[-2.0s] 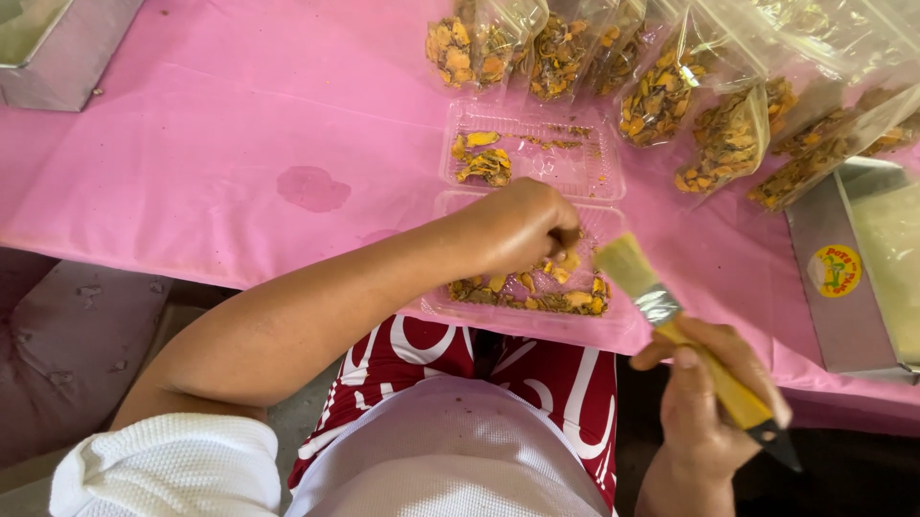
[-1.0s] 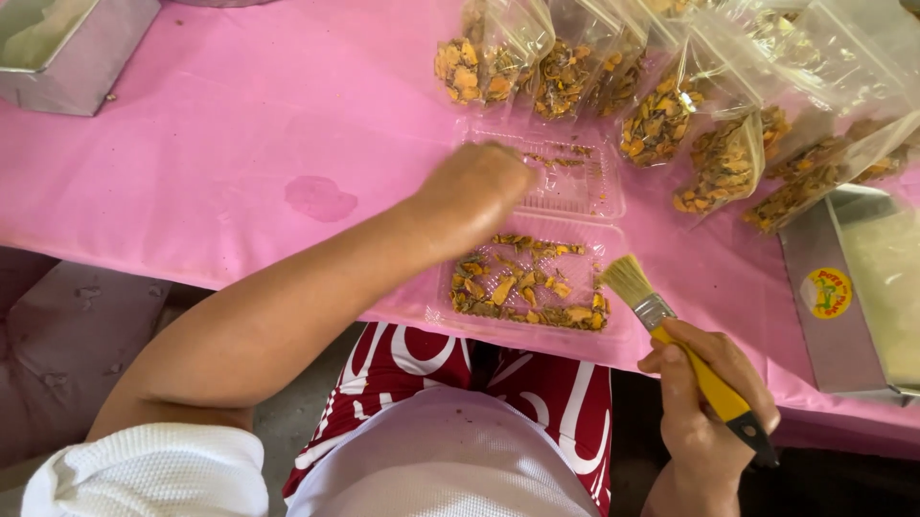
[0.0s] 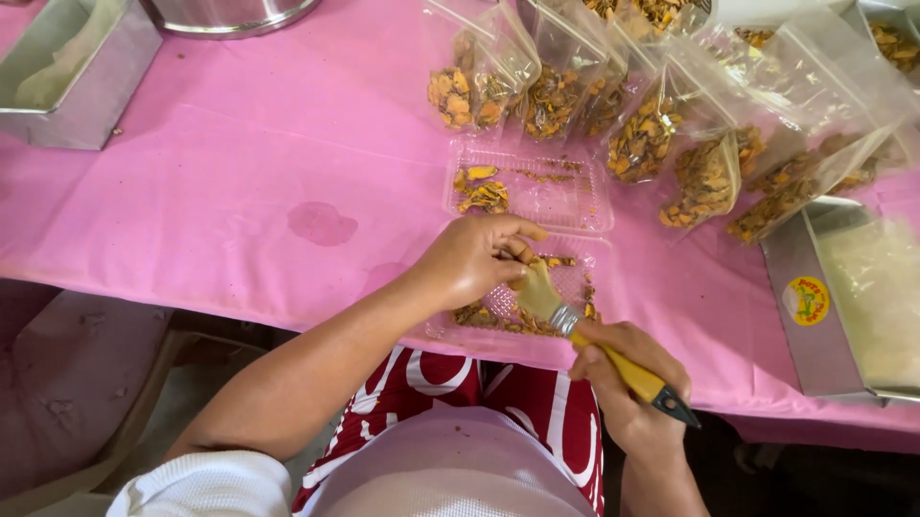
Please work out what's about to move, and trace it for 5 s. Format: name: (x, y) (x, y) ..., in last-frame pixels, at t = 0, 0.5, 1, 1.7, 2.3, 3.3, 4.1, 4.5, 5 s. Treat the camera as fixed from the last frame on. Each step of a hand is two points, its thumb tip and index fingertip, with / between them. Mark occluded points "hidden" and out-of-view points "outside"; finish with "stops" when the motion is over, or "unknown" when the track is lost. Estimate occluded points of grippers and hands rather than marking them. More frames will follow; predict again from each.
yellow-handled paintbrush: (601, 345) (594, 352) (666, 351) (691, 373) (682, 369) (677, 342) (695, 357) (699, 357) (648, 351)
left hand: (527, 273)/(545, 241) (520, 266)/(535, 234) (480, 184)/(515, 180) (528, 271)/(515, 290) (503, 283)/(510, 291) (486, 181)/(503, 181) (545, 319)/(549, 316) (572, 289)/(558, 303) (541, 280)/(567, 246)
right hand: (594, 351)/(584, 329) (587, 354)/(576, 332) (656, 347)/(652, 328) (685, 366)/(681, 346) (675, 363)/(672, 344) (670, 336)/(668, 318) (691, 350)/(689, 332) (690, 351)/(689, 333) (635, 354)/(627, 332)

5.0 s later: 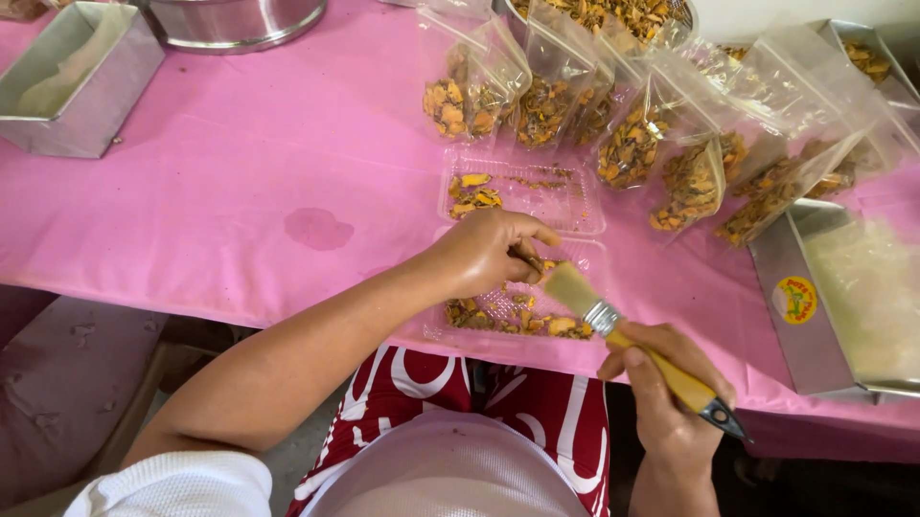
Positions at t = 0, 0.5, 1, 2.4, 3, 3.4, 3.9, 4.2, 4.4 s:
yellow-handled paintbrush: (640, 348) (607, 337) (632, 341) (686, 366) (688, 360) (674, 361) (677, 329) (672, 344) (683, 347)
dried turmeric slice: (543, 267) (521, 267) (535, 266) hidden hidden hidden hidden hidden hidden
dried turmeric slice: hidden hidden hidden hidden hidden (555, 288) (539, 257) hidden hidden
left hand: (534, 282)/(558, 248) (514, 278)/(559, 229) (517, 270)/(548, 218) (494, 230)/(482, 247) (560, 325)/(553, 314) (549, 290)/(552, 299) (538, 259)/(534, 269) (469, 194)/(456, 203) (481, 217)/(472, 238)
right hand: (627, 351)/(618, 329) (600, 338)/(592, 316) (616, 340)/(608, 319) (676, 352)/(670, 336) (678, 352)/(673, 335) (661, 355)/(655, 338) (667, 326)/(666, 304) (665, 337)/(663, 319) (674, 341)/(674, 323)

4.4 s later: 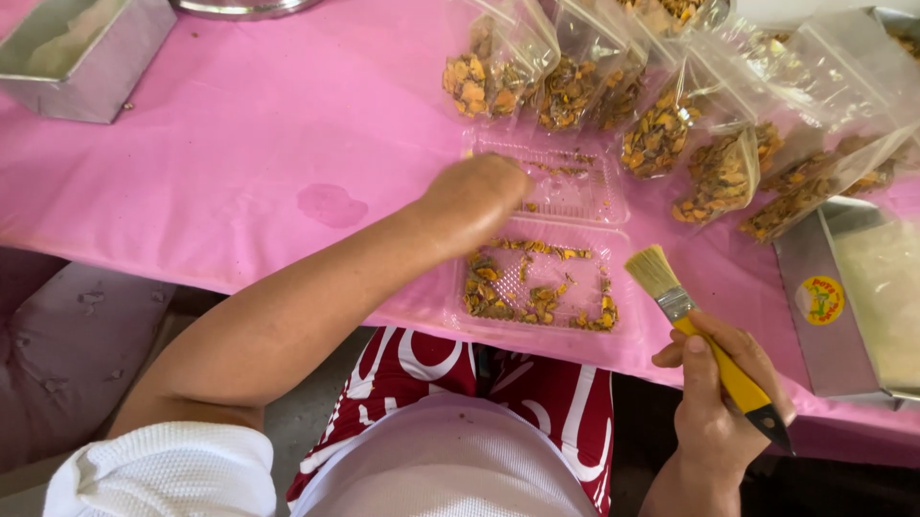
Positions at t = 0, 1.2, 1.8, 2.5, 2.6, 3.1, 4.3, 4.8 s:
yellow-handled paintbrush: (704, 342) (627, 312) stops
left hand: (500, 200)/(490, 221) (532, 272)/(544, 282) (533, 274)/(544, 291) (551, 302)/(540, 313) (534, 291)/(520, 301) (501, 290)/(527, 310) (510, 278)/(496, 266) (495, 282)/(489, 289)
right hand: (696, 335)/(696, 317) (605, 325)/(617, 292) stops

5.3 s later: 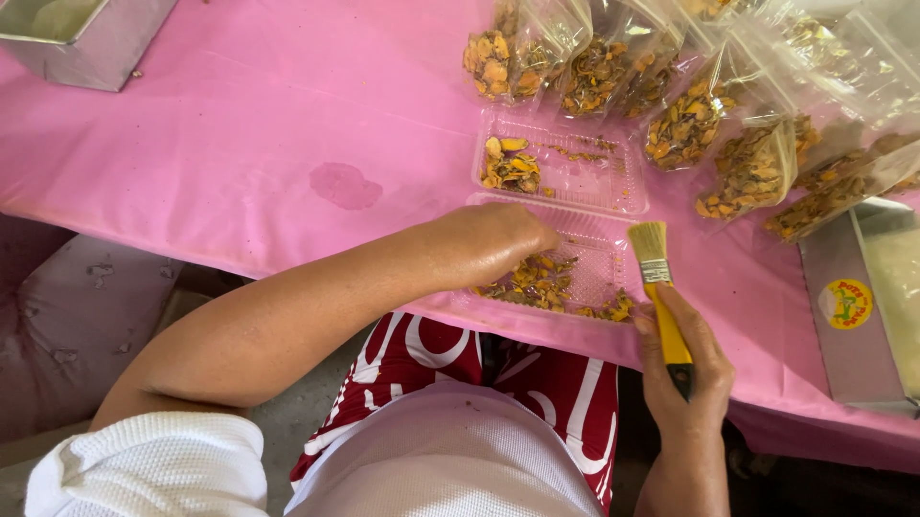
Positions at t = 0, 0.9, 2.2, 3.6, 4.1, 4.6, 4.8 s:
yellow-handled paintbrush: (666, 307) (659, 313) (703, 295) (769, 330) (771, 337) (759, 336) (764, 337)
dried turmeric slice: hidden (567, 235) (585, 221) hidden hidden hidden hidden
left hand: (529, 256)/(515, 270) (569, 262)/(613, 177) (585, 245)/(621, 153) (507, 150)/(563, 157) (567, 277)/(555, 266) (545, 287)/(540, 267) (525, 272)/(571, 289)
right hand: (640, 323)/(660, 289) (661, 328)/(649, 302) (734, 293)/(687, 300) (796, 329)/(755, 323) (797, 335)/(756, 325) (782, 333)/(741, 327) (787, 336)/(745, 326)

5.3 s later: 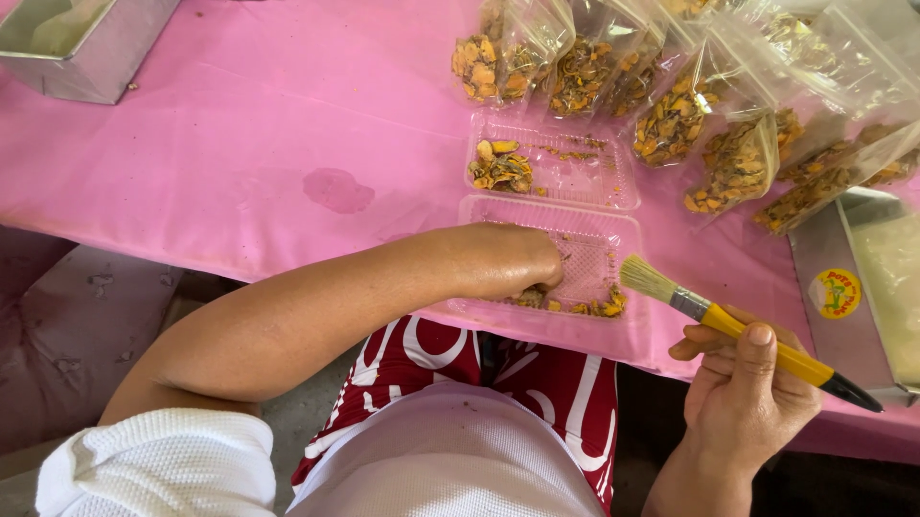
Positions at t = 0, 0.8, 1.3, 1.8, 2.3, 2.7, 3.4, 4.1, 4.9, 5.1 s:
yellow-handled paintbrush: (743, 329) (704, 320) (696, 304) (666, 322) (726, 318) (738, 297) (733, 305) (737, 323) (680, 316) (608, 322)
bunch of dried turmeric bits: hidden (564, 246) (567, 264) (587, 219) (597, 225) (601, 247) (582, 248) hidden hidden hidden
left hand: (526, 293)/(523, 268) (572, 257)/(578, 247) (575, 268)/(590, 252) (591, 217)/(591, 206) (599, 220)/(599, 212) (600, 246)/(607, 234) (580, 251)/(593, 248) (500, 164)/(495, 187) (551, 265)/(541, 270) (523, 269)/(553, 273)
right hand: (763, 326)/(727, 322) (714, 311)/(692, 307) (704, 296)/(686, 291) (677, 312)/(661, 313) (738, 307)/(719, 316) (762, 286)/(737, 297) (725, 297)/(707, 293) (745, 312)/(728, 309) (666, 319)/(671, 302) (589, 347)/(596, 307)

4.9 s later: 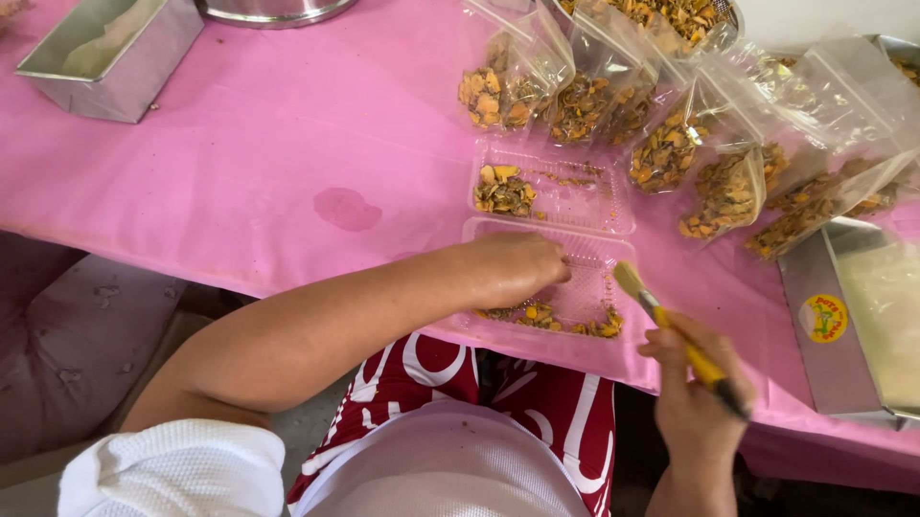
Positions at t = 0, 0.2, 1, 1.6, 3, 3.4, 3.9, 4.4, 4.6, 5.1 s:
yellow-handled paintbrush: (676, 336) (607, 340) (670, 324) (665, 324) (660, 326) (658, 326) (701, 331) (670, 364) (685, 372) (736, 346)
bunch of dried turmeric bits: hidden hidden hidden hidden (508, 302) (505, 306) (537, 284) (574, 293) (580, 280) (596, 282)
left hand: (552, 284)/(542, 288) (524, 287)/(553, 291) (586, 330)/(587, 327) (580, 313)/(590, 333) (526, 301)/(522, 302) (505, 307)/(503, 279) (528, 290)/(554, 293) (582, 305)/(598, 288) (586, 297)/(600, 277) (605, 288)/(615, 269)
right hand: (662, 338)/(667, 322) (588, 365)/(595, 325) (625, 348)/(659, 316) (623, 344)/(651, 317) (625, 341)/(647, 317) (624, 341)/(645, 316) (669, 343)/(686, 324) (686, 367)/(672, 347) (699, 363)/(679, 353) (760, 347)/(723, 333)

